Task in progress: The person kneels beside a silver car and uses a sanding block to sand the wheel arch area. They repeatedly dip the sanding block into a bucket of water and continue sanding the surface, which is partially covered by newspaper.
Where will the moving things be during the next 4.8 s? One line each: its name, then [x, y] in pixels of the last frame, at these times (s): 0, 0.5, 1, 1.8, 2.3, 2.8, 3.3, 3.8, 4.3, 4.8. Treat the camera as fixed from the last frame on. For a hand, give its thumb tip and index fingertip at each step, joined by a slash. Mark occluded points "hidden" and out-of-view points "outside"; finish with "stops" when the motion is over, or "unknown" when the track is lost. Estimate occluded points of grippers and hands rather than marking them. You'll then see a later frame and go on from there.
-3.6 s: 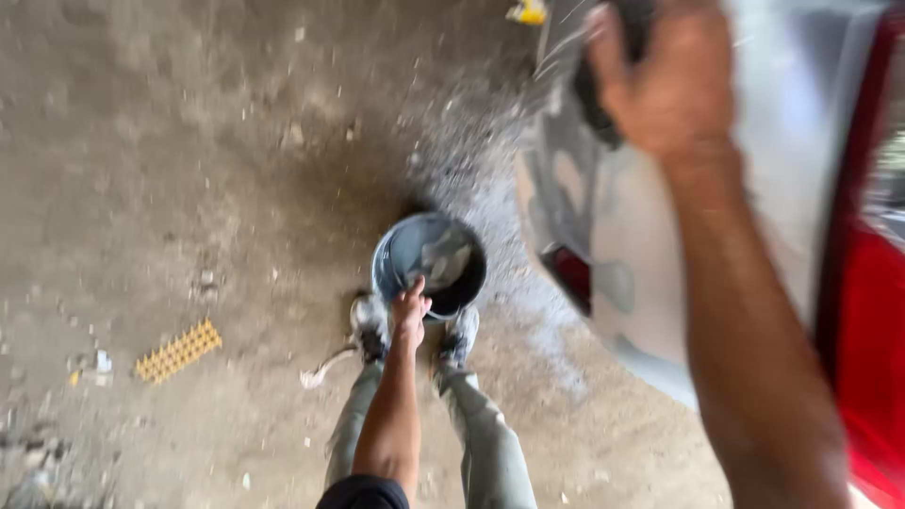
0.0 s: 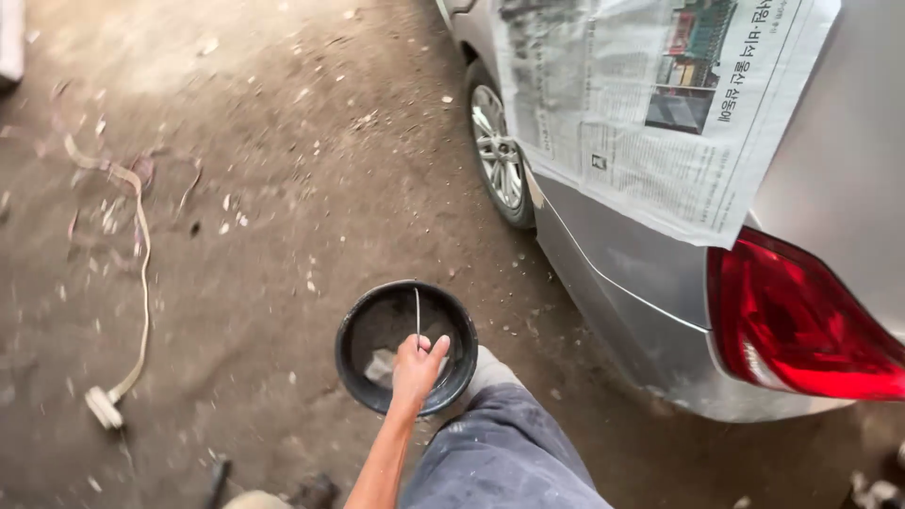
black plastic bucket: [406, 348] [454, 215] [491, 227] [485, 247] stops
black sanding block with sandpaper: hidden [445, 434] [368, 314] [474, 271] [474, 258] [470, 259] [472, 263] [485, 279] [469, 271] [496, 259]
left hand: [446, 340]/[427, 353] [468, 234]/[453, 232] [494, 233]/[480, 232] [472, 268]/[481, 265] [506, 219]/[512, 215] [536, 181]/[537, 177] [510, 176]/[520, 176] [526, 154]/[527, 160] [498, 246]/[499, 245] [482, 265]/[495, 256]

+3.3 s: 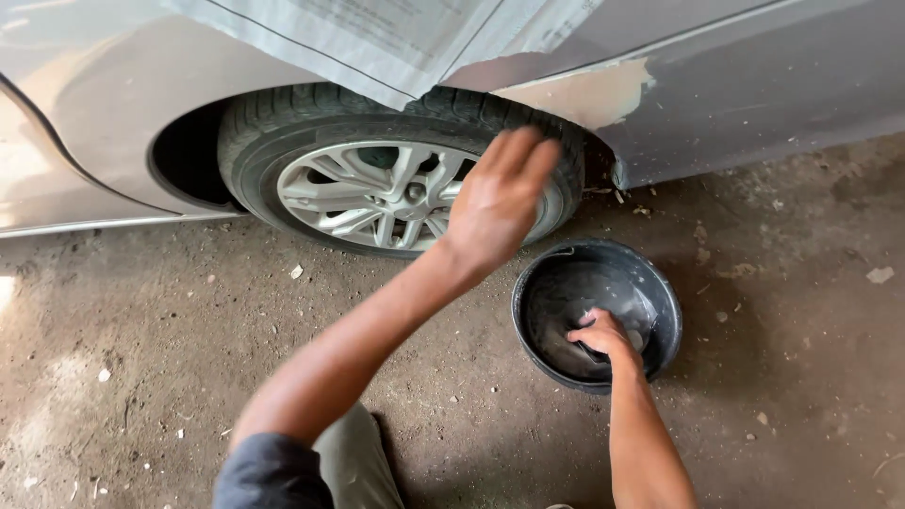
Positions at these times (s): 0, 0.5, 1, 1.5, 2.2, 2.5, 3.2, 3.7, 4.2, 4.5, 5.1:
black sanding block with sandpaper: [594, 348] [625, 335] [605, 359] [635, 304] [637, 309] [647, 322] [586, 328] [571, 260] [543, 243] [514, 242] [462, 243]
square metal putty scraper: hidden hidden hidden hidden [572, 324] [573, 290] [597, 240] [641, 152] [641, 128] [620, 127] [561, 142]
left hand: [528, 181]/[547, 150] [505, 97]/[514, 111] [573, 290]/[568, 287] [585, 329]/[574, 302] [557, 309]/[557, 304] [560, 269]/[561, 264] [587, 255]/[575, 247] [564, 126]/[600, 152] [599, 72]/[626, 87] [583, 71]/[614, 85] [538, 81]/[567, 96]
right hand: [570, 339]/[583, 323] [590, 326]/[636, 298] [581, 353]/[592, 329] [613, 312]/[617, 275] [620, 272]/[624, 267] [627, 278]/[626, 282] [567, 294]/[586, 273] [616, 187]/[618, 173] [603, 137]/[614, 122] [572, 139]/[589, 119] [516, 152]/[535, 138]

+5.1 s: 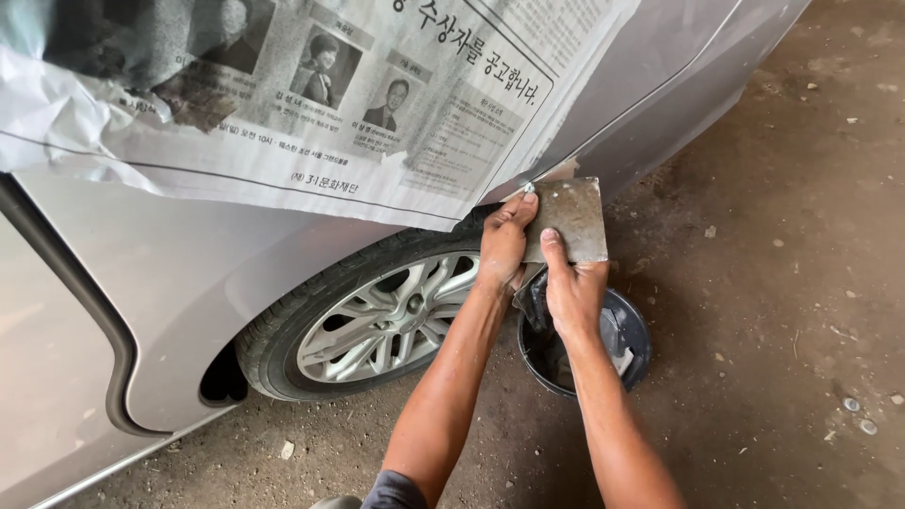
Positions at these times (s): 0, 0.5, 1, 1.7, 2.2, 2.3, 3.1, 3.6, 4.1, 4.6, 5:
black sanding block with sandpaper: [536, 301] [515, 315] [567, 326] [576, 279] [577, 281] [577, 280] [564, 292] [555, 294] [545, 298] [567, 294] [594, 358]
square metal putty scraper: [566, 221] [544, 240] [546, 265] [596, 204] [594, 203] [593, 203] [587, 210] [573, 214] [561, 222] [587, 221] [587, 319]
left hand: [533, 195]/[551, 197] [514, 212]/[531, 209] [522, 213]/[502, 210] [564, 184]/[580, 180] [554, 183]/[570, 178] [554, 184]/[569, 178] [549, 187]/[559, 174] [537, 194]/[545, 184] [527, 202]/[532, 188] [548, 192]/[546, 187] [527, 189]/[541, 193]
right hand: [549, 234]/[552, 224] [526, 252]/[525, 250] [538, 286]/[534, 272] [580, 225]/[582, 213] [573, 223]/[574, 211] [572, 224]/[573, 210] [563, 227]/[564, 215] [550, 233]/[550, 221] [539, 241]/[538, 231] [575, 240]/[576, 231] [577, 329]/[595, 333]

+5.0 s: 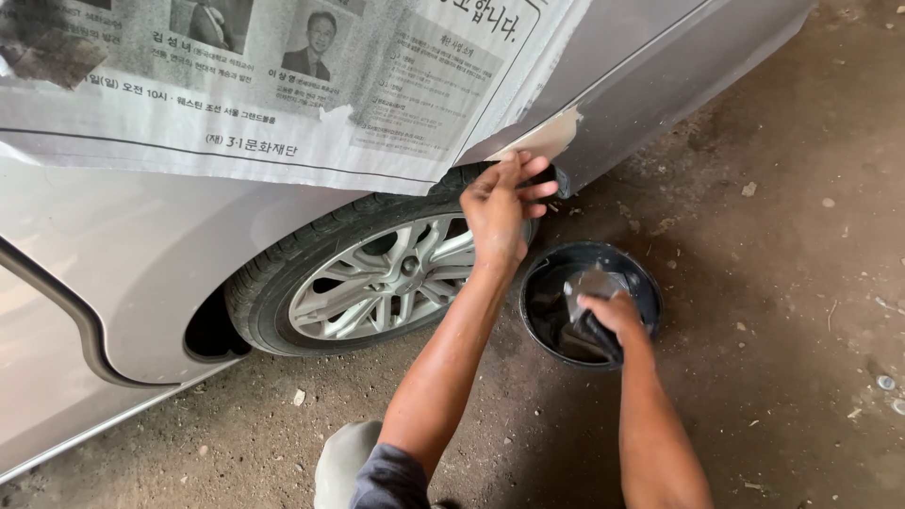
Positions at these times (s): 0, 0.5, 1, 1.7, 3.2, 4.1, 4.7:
black sanding block with sandpaper: [595, 332] [602, 329] [599, 296] [597, 278] [645, 184] [596, 147] [593, 144]
left hand: [510, 156]/[529, 159] [541, 231]/[547, 230] [592, 308]/[593, 305] [589, 264]/[571, 285] [456, 264]/[476, 248] [389, 216]/[424, 171] [454, 193]/[437, 157]
right hand: [578, 302]/[599, 306] [580, 285]/[603, 298] [588, 302]/[604, 293] [586, 277]/[604, 266] [662, 192]/[657, 171] [592, 148]/[625, 133] [574, 157]/[605, 138]

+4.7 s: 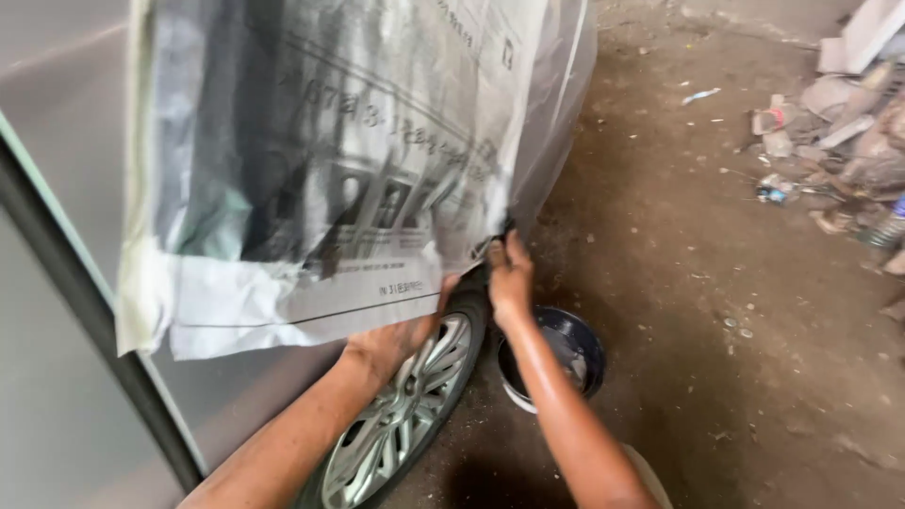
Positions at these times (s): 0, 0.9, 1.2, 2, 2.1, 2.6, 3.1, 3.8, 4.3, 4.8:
black sanding block with sandpaper: [501, 236] [512, 222] [507, 232] [504, 243] [510, 235] [504, 244] [490, 255] [505, 236] [488, 261] [508, 239]
left hand: [451, 289]/[420, 274] [442, 303]/[450, 246] [442, 301]/[450, 246] [446, 308]/[454, 247] [447, 309]/[453, 250] [449, 307]/[457, 250] stops
right hand: [494, 248]/[505, 231] [497, 244]/[514, 226] [495, 253]/[513, 233] [496, 253]/[514, 235] [496, 252]/[514, 235] [493, 258]/[512, 239] [488, 267]/[507, 246] [498, 254]/[516, 233] [483, 269]/[504, 245] [494, 255]/[513, 236]

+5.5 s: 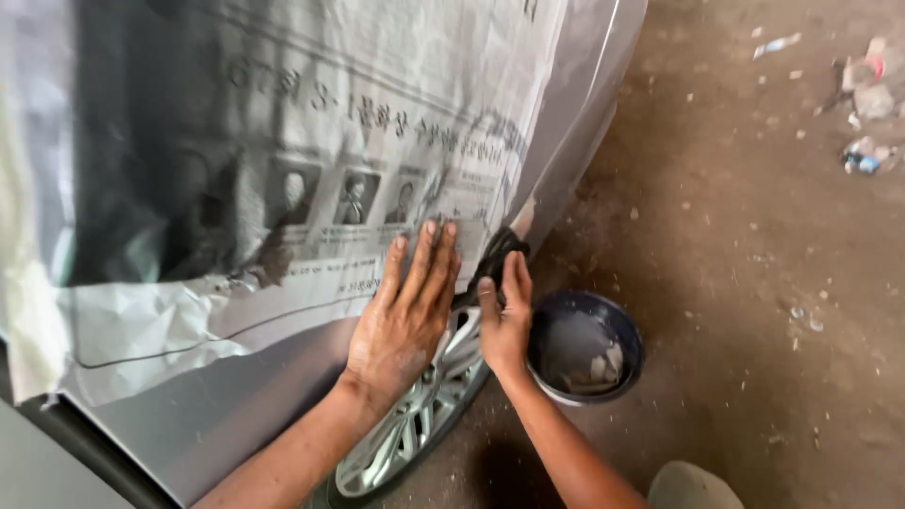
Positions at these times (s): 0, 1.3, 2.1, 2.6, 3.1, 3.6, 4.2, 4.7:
black sanding block with sandpaper: [499, 257] [530, 229] [504, 259] [534, 228] [519, 236] [505, 261] [508, 255] [522, 236]
right hand: [495, 275]/[519, 251] [518, 238]/[539, 220] [502, 274]/[524, 250] [519, 243]/[540, 227] [508, 249]/[533, 223] [501, 272]/[525, 248] [501, 260]/[526, 240] [510, 259]/[528, 232]

